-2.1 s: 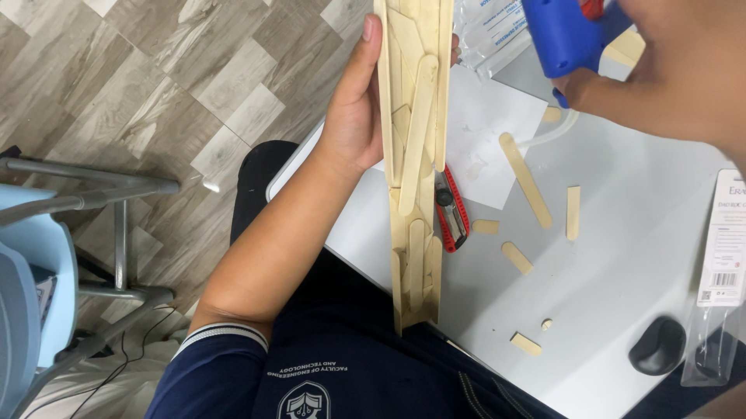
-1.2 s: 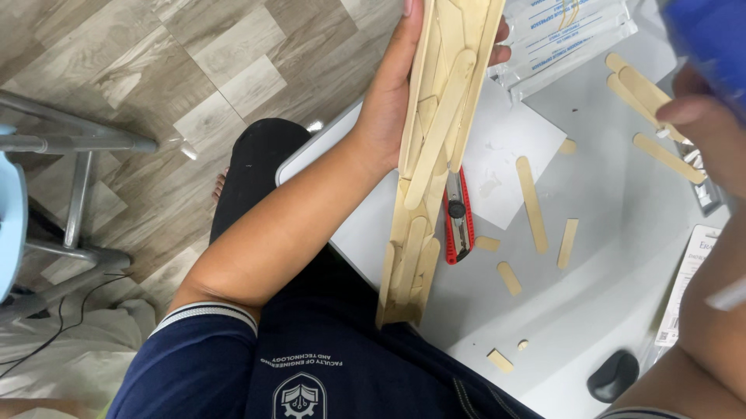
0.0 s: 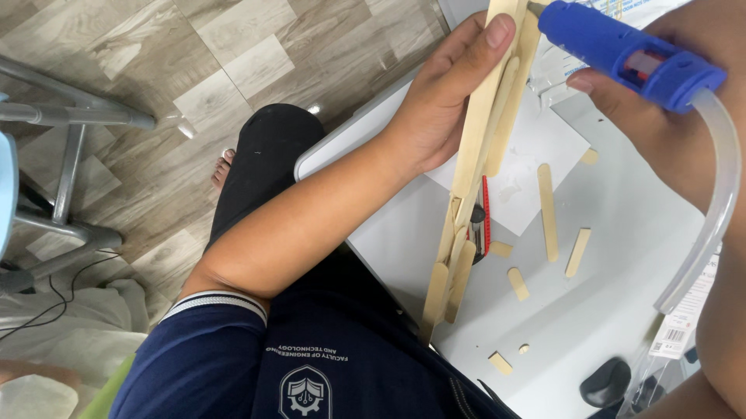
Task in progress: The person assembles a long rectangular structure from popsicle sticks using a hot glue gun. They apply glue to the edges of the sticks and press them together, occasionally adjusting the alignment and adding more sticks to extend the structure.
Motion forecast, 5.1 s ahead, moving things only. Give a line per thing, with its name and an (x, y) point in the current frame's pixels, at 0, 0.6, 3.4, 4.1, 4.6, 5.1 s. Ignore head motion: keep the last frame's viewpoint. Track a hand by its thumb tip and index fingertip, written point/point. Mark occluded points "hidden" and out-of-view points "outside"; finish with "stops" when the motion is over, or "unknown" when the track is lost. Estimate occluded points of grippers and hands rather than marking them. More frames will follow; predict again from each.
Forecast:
long popsicle stick structure: (486, 130) (489, 132) (201, 218) (290, 328) (332, 325) outside
blue hot glue gun: (624, 55) (621, 77) (597, 67) hidden hidden hidden
left hand: (492, 25)/(533, 25) (497, 32)/(536, 32) outside/(174, 85) (141, 202)/(318, 245) outside/(299, 293) outside/(421, 407)
right hand: (577, 93)/(635, 76) (568, 120)/(628, 92) (645, 132)/(642, 86) (344, 405)/(352, 321) (320, 381)/(396, 330) outside

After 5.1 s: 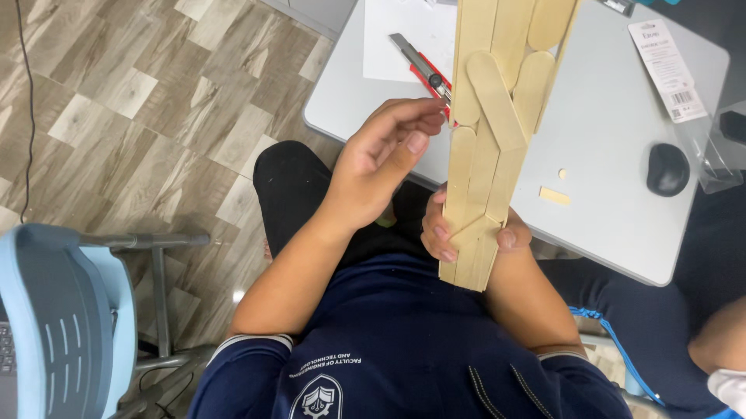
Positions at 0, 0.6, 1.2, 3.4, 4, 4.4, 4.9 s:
long popsicle stick structure: (501, 81) (515, 76) (526, 77) (448, 78) (503, 66) (501, 59) (491, 57)
left hand: (423, 134)/(438, 101) (448, 167)/(451, 131) (422, 117)/(420, 104) unknown
right hand: (508, 244)/(439, 194) (516, 236)/(448, 190) (525, 229)/(457, 185) (479, 224)/(435, 179) (507, 215)/(457, 169) (509, 213)/(459, 165) (502, 213)/(453, 167)

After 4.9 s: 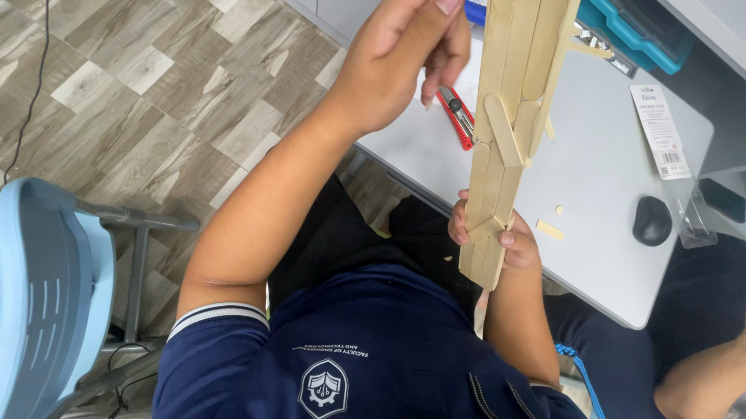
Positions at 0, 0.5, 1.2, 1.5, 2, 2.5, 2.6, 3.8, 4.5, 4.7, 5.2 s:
long popsicle stick structure: (516, 95) (520, 96) (528, 95) (530, 94) (518, 96) (478, 111) (477, 110) (568, 111) (513, 112) (505, 109) (521, 117)
left hand: (455, 5)/(457, 32) (472, 31)/(477, 29) (479, 94)/(474, 100) (474, 98)/(473, 106) (491, 105)/(479, 98) (468, 105)/(449, 119) (466, 106)/(445, 122) (471, 126)/(480, 140) (478, 145)/(481, 147) (473, 142)/(474, 140) (473, 148)/(479, 144)
right hand: (507, 241)/(464, 191) (511, 239)/(468, 189) (517, 238)/(474, 188) (518, 239)/(474, 189) (510, 237)/(468, 186) (500, 245)/(456, 198) (500, 246)/(456, 198) (547, 238)/(495, 195) (501, 240)/(463, 190) (489, 236)/(463, 186) (510, 242)/(464, 194)

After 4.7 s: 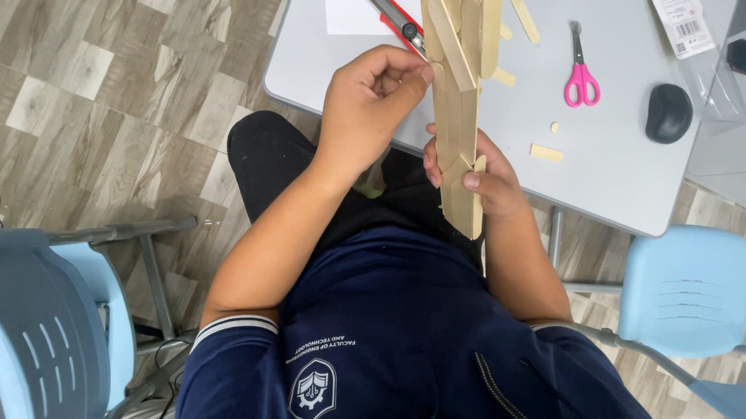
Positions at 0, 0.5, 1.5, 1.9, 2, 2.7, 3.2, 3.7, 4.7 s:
long popsicle stick structure: (460, 21) (481, 27) (433, 40) (449, 40) (454, 41) (512, 63) (531, 80) (576, 90) (568, 112)
left hand: (426, 76)/(428, 73) (428, 83)/(436, 76) (407, 80)/(419, 78) (411, 89)/(427, 95) (414, 97)/(428, 101) (444, 130)/(457, 131) (451, 153)/(461, 148) (478, 169)/(485, 155) (461, 160)/(458, 162)
right hand: (468, 181)/(432, 128) (491, 183)/(434, 137) (455, 186)/(421, 136) (470, 194)/(426, 145) (474, 195)/(427, 148) (506, 206)/(444, 184) (491, 205)/(452, 159) (497, 166)/(488, 153) (558, 143)/(528, 158)

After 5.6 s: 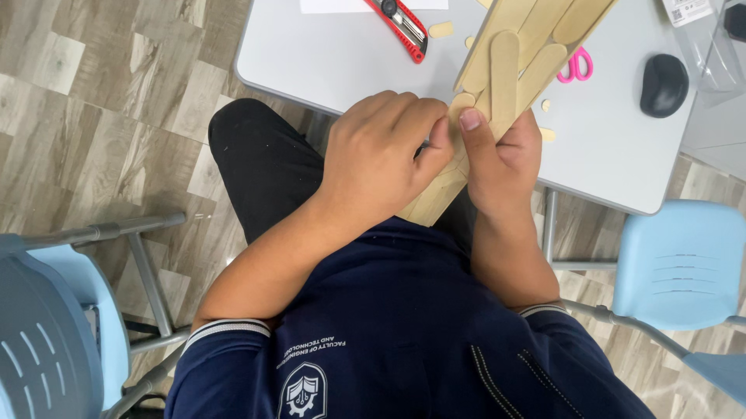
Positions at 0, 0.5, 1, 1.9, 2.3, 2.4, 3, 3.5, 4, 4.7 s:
long popsicle stick structure: (519, 49) (517, 44) (506, 50) (483, 54) (475, 56) (474, 55) (466, 55) (474, 52) (468, 64) (464, 9)
left hand: (443, 121)/(435, 121) (440, 128)/(434, 123) (432, 140)/(437, 131) (416, 135)/(419, 123) (423, 136)/(420, 124) (421, 137)/(416, 128) (415, 133)/(407, 131) (408, 122)/(410, 112) (417, 126)/(421, 125) (419, 97)/(418, 86)
right hand: (471, 113)/(475, 93) (474, 116)/(475, 91) (472, 121)/(469, 100) (465, 126)/(456, 107) (452, 122)/(447, 103) (450, 122)/(447, 101) (442, 121)/(438, 100) (456, 120)/(449, 98) (444, 126)/(443, 103) (436, 84)/(439, 67)

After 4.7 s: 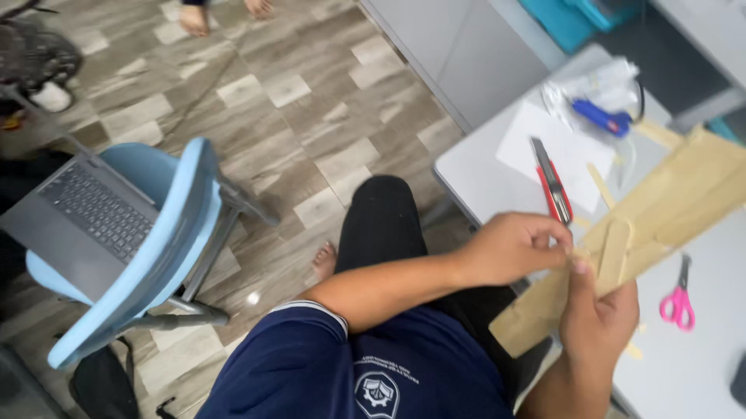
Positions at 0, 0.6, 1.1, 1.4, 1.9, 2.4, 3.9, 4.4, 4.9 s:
long popsicle stick structure: (629, 227) (649, 216) (631, 202) (617, 206) outside outside (716, 295) (665, 255) (623, 203)
left hand: (567, 259)/(567, 252) (574, 235)/(560, 227) (532, 187)/(529, 190) (524, 197)/(525, 200) (462, 143)/(473, 140) (527, 198)/(550, 193) unknown
right hand: (583, 259)/(588, 250) (598, 233)/(602, 225) (580, 236)/(587, 216) (584, 247)/(569, 228) outside outside/(725, 361) (699, 310)/(674, 314) (656, 272)/(636, 260) (687, 288)/(662, 288)

